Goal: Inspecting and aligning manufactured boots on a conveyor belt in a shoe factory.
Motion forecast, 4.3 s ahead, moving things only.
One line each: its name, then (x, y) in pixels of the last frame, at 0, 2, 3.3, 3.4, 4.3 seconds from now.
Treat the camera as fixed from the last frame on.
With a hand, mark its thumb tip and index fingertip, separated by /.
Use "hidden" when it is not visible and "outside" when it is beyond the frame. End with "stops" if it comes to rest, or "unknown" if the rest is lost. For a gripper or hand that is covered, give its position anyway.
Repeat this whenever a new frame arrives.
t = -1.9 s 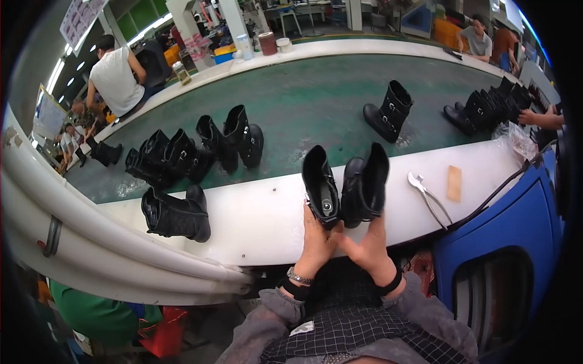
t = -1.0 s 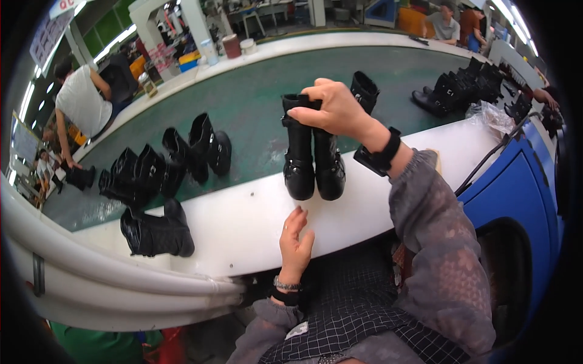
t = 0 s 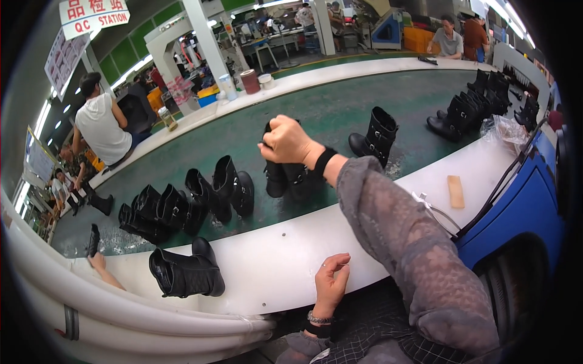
pair of black buckled boots: (286, 170) (279, 186) stops
single black buckled boot: (375, 138) (351, 244) (330, 242) stops
left hand: (345, 267)/(347, 257) (353, 259)/(338, 244) (347, 264)/(330, 250) (347, 264)/(329, 249) (353, 264)/(338, 253)
right hand: (262, 147)/(274, 145) (366, 260)/(367, 249) (445, 195)/(450, 181) (442, 207)/(445, 196) (423, 259)/(421, 253)

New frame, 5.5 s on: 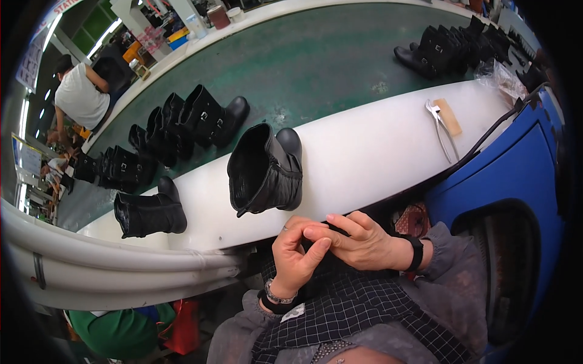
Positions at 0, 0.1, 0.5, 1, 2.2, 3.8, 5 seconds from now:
single black buckled boot: (266, 171) (266, 171) (266, 171) (266, 171) (266, 171) (286, 158) (293, 158)
left hand: (329, 240)/(323, 228) (329, 242)/(323, 228) (331, 243)/(327, 226) (329, 232)/(328, 223) (338, 222)/(329, 198) (279, 198)/(279, 196) (282, 200)/(284, 205)
right hand: (336, 243)/(324, 235) (336, 244)/(324, 235) (335, 244)/(320, 233) (337, 244)/(329, 235) (330, 244)/(323, 220) (394, 142)/(390, 165) (474, 117)/(417, 134)

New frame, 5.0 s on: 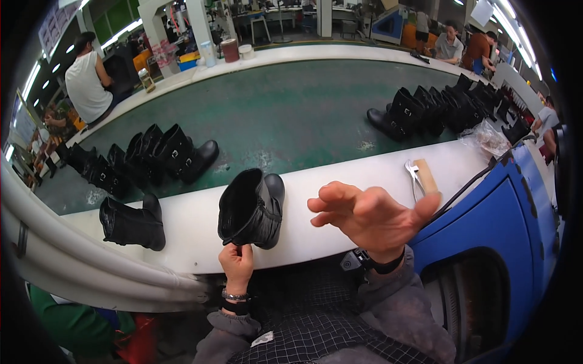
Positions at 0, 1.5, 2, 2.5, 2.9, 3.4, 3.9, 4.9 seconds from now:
left hand: (245, 242)/(246, 246) (226, 274)/(224, 274) (248, 244)/(245, 242) (252, 243)/(253, 236) (253, 243)/(254, 235) (255, 243)/(255, 236) stops
right hand: (438, 188)/(359, 209) (450, 247)/(434, 252) (477, 271)/(439, 274) (445, 311)/(431, 319) (452, 304)/(442, 317) (464, 297)/(449, 308) (461, 291)/(442, 305) (451, 298)/(440, 292)

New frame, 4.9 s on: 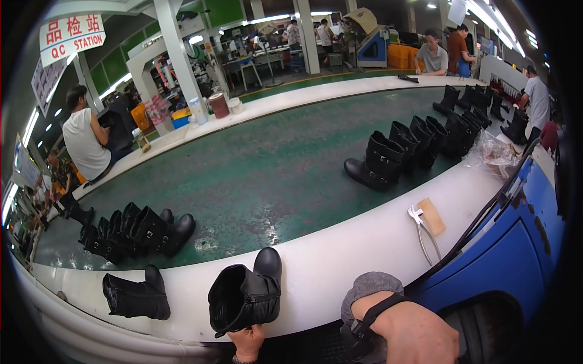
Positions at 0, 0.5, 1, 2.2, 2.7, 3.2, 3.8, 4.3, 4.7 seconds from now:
right hand: outside/(440, 362) outside (472, 354)/outside outside outside (462, 361)/outside (461, 360)/outside outside outside

